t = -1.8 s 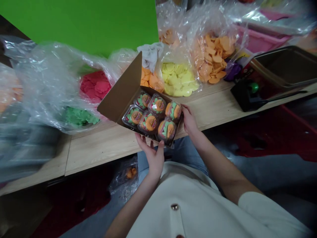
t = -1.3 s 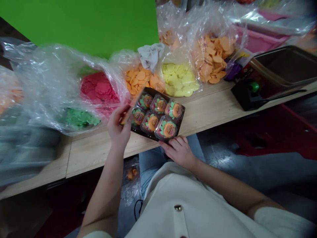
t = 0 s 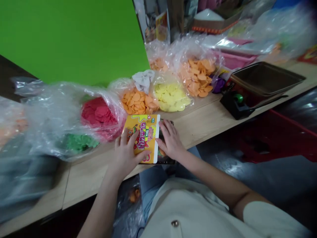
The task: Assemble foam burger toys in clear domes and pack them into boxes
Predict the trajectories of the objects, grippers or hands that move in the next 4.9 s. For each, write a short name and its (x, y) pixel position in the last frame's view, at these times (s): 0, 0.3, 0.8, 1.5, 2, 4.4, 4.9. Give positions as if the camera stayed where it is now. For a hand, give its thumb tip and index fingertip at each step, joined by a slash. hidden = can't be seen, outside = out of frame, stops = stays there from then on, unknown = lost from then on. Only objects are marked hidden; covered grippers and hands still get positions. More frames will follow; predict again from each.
yellow display box of burger toys: (147, 139) (149, 144) (150, 140) (146, 140) (140, 144) hidden (137, 142)
clear plastic wrapping bag: hidden hidden hidden hidden hidden (262, 1) (211, 57)
left hand: (148, 152)/(139, 133) (145, 152)/(137, 134) (144, 146)/(138, 131) (138, 148)/(135, 132) (144, 162)/(142, 147) unknown
right hand: (156, 140)/(160, 124) (175, 133)/(175, 122) (172, 122)/(169, 119) (165, 150)/(169, 133) (158, 131)/(154, 122) outside (218, 44)/(212, 41)

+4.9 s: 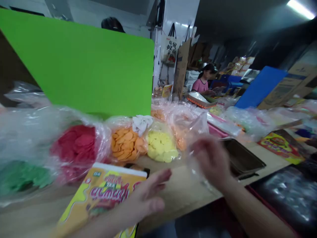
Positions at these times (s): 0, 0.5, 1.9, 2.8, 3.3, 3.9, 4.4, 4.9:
clear plastic wrapping bag: (198, 149) outside outside outside outside outside outside outside
left hand: (162, 198)/(169, 176) (126, 234)/(129, 218) outside outside outside (226, 224)/(220, 229) outside outside

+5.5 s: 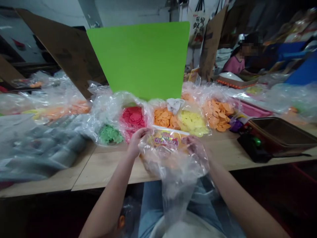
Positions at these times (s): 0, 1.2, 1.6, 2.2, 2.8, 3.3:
yellow display box of burger toys: (166, 147) hidden (174, 181) (173, 169) stops
clear plastic wrapping bag: (173, 165) hidden (167, 144) (166, 142) (170, 135) (167, 133)

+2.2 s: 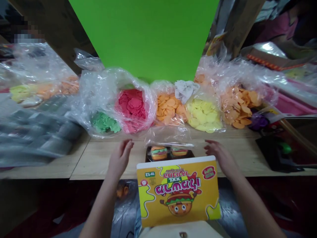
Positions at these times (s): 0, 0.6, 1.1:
clear plastic wrapping bag: (169, 140) (176, 132) (172, 131)
left hand: (134, 143)/(136, 142) (160, 127)/(168, 116) (154, 138)/(155, 128)

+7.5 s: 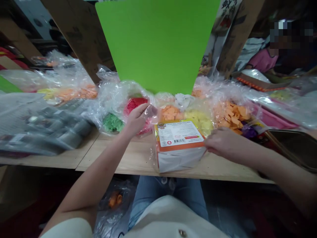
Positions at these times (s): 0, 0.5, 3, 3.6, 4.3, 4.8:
clear plastic wrapping bag: (178, 131) (179, 131) (179, 136) hidden hidden (175, 138)
left hand: (152, 110)/(156, 112) (152, 109)/(155, 110) (152, 102)/(151, 109) unknown
right hand: (207, 147)/(209, 151) (159, 155)/(161, 156) unknown

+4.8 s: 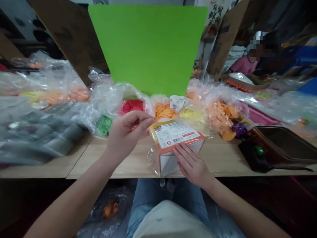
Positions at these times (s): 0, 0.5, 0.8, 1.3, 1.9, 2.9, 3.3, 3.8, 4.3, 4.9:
clear plastic wrapping bag: (173, 137) (175, 148) (177, 146) (177, 143) (177, 147) (177, 147) (176, 148) (176, 148) (176, 147) (175, 143)
left hand: (151, 123)/(152, 122) (161, 183)/(167, 180) (157, 180)/(165, 180) (157, 176)/(164, 178) (147, 171)/(152, 173) (127, 178)/(141, 168) (144, 179)/(144, 181) (139, 176)/(134, 175) (147, 172)/(145, 171) (152, 147)/(150, 149)
right hand: (181, 164)/(174, 152) (179, 154)/(173, 146) (229, 147)/(225, 140) (228, 123)/(226, 130) (218, 150)/(217, 151) (178, 152)/(174, 141) (178, 154)/(173, 141) stops

